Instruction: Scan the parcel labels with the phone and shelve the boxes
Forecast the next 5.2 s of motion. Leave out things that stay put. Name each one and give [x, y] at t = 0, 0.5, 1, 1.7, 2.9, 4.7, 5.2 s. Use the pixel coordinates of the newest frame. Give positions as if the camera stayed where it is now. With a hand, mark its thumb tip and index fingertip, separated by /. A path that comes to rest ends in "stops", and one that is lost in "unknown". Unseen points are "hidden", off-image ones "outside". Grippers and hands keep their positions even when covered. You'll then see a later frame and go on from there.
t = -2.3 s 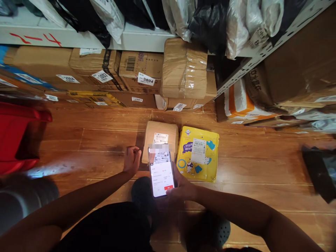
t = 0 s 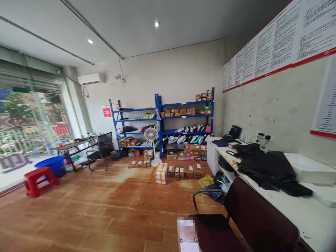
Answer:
smartphone: hidden [157, 185] [158, 172] [159, 170] [159, 170] [131, 179] [133, 172]

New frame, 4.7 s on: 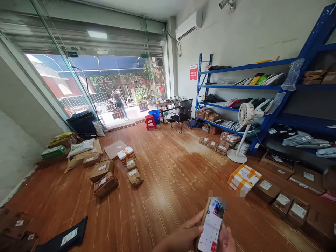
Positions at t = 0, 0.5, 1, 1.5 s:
smartphone: [211, 226] [215, 199] [234, 173] [213, 145]
left hand: [205, 234]/[209, 211] [208, 198]/[208, 190] [228, 171]/[225, 169] [208, 144]/[206, 143]
right hand: [225, 225]/[212, 223] [227, 195]/[217, 192] [238, 160]/[237, 162] [216, 146]/[213, 140]

